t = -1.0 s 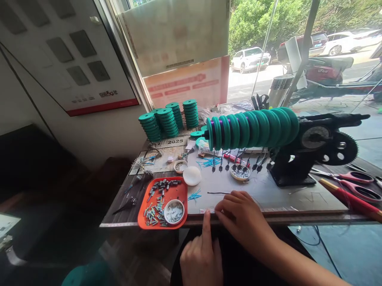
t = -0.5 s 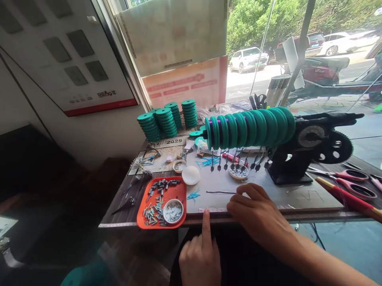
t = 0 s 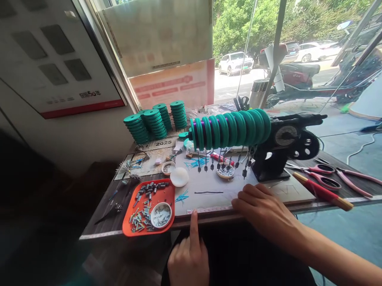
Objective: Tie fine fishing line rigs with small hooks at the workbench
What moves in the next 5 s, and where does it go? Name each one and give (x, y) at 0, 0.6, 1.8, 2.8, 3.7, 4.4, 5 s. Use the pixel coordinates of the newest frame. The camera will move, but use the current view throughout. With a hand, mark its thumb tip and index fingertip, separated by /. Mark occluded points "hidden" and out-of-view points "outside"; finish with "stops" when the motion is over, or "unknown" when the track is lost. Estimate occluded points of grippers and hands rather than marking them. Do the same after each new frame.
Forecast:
fine fishing line rig with small dark fitting: hidden hidden (235, 200) (237, 206) (239, 212) (238, 218) (239, 222)
left hand: (192, 237)/(192, 214) (189, 235)/(192, 213) (232, 201)/(231, 204) (244, 211)/(229, 200) (246, 215)/(244, 228) (245, 225)/(247, 232) (248, 230)/(248, 237)
right hand: (238, 203)/(239, 214) (241, 204)/(241, 212) (239, 205)/(239, 213) (240, 214)/(244, 224) (242, 210)/(241, 216) (243, 218)/(240, 223) (243, 221)/(244, 226)

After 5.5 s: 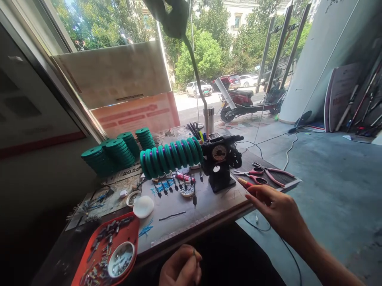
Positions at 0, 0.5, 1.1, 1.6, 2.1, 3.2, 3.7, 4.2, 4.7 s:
fine fishing line rig with small dark fitting: (194, 251) (207, 245) (209, 237) (211, 239) (208, 250) (200, 241) (209, 247) (190, 239) (184, 231)
right hand: (250, 193)/(249, 194) (239, 266)/(239, 275) (279, 214)/(281, 214) (260, 237)/(258, 241) outside (207, 238)/(199, 226) (220, 243)/(214, 241) (197, 242)/(197, 255) (192, 220)/(192, 228)

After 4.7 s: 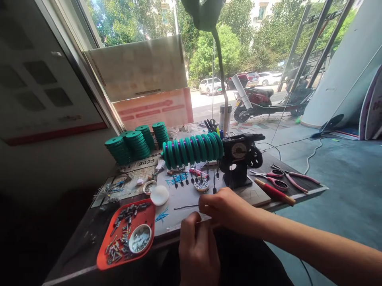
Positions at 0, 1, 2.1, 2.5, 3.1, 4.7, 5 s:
fine fishing line rig with small dark fitting: (199, 218) (247, 234) (207, 215) (209, 216) (233, 231) (185, 219) (208, 223)
left hand: (206, 226)/(219, 228) (254, 236)/(250, 241) (212, 225)/(224, 225) (217, 228)/(230, 230) (237, 237)/(232, 236) (199, 226)/(210, 227) (206, 226)/(201, 229)
right hand: (207, 210)/(207, 217) (250, 234)/(255, 248) (213, 209)/(212, 216) (209, 208)/(207, 211) (242, 243)/(238, 253) (173, 206)/(175, 211) (213, 240)/(214, 247)

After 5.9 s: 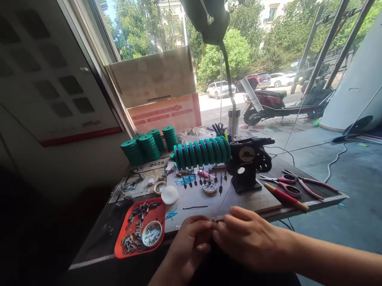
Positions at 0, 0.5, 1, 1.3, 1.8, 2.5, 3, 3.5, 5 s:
fine fishing line rig with small dark fitting: (214, 221) (197, 220) (212, 221) (200, 223) (209, 217) (206, 218) (214, 223) (209, 222) (214, 223)
right hand: (221, 233)/(219, 238) (187, 207)/(188, 213) (219, 238)/(218, 243) (199, 235)/(203, 250) (208, 226)/(209, 234) (189, 196)/(192, 202) (220, 230)/(219, 243) (214, 221)/(220, 236) (204, 213)/(198, 211)

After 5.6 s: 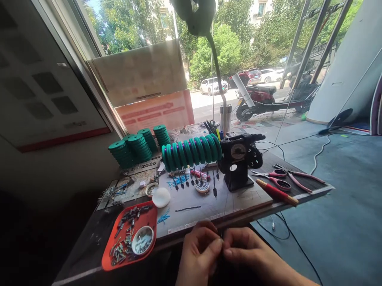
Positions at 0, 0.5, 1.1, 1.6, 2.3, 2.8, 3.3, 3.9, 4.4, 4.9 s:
fine fishing line rig with small dark fitting: (222, 239) (223, 237) (226, 235) (223, 237) (197, 222) (217, 233) (222, 236) (224, 234) (220, 231) (219, 232)
left hand: (224, 240)/(222, 249) (221, 237)/(222, 242) (226, 245)/(226, 245) (224, 238)/(225, 245) (205, 231)/(212, 235) (218, 238)/(215, 236) (222, 238)/(224, 246) (224, 243)/(223, 246) (224, 239)/(225, 246) (224, 239)/(224, 246)
right hand: (226, 252)/(229, 258) (246, 233)/(241, 236) (235, 233)/(236, 240) (227, 253)/(228, 268) (196, 220)/(193, 223) (221, 251)/(224, 264) (227, 265)/(238, 281) (230, 235)/(228, 244) (231, 238)/(220, 235) (232, 244)/(220, 238)

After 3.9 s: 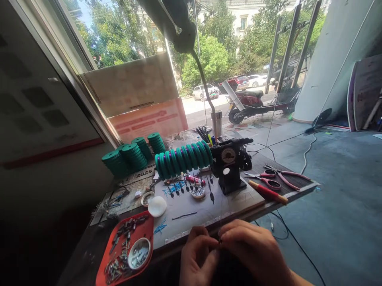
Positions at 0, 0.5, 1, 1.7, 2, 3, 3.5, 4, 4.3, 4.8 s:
left hand: (219, 248)/(220, 251) (220, 244)/(222, 251) (220, 244)/(220, 252) (218, 241)/(219, 249) (215, 256)/(219, 249) (214, 259)/(217, 246) (219, 243)/(217, 247) (219, 243)/(213, 239) (221, 243)/(218, 244) (219, 244)/(216, 241)
right hand: (223, 239)/(223, 248) (225, 242)/(215, 240) (226, 248)/(215, 244) (218, 233)/(220, 237) (220, 235)/(224, 245) (214, 238)/(215, 250) (219, 240)/(224, 249) (219, 259)/(217, 272) (216, 257)/(214, 266) (217, 250)/(218, 264)

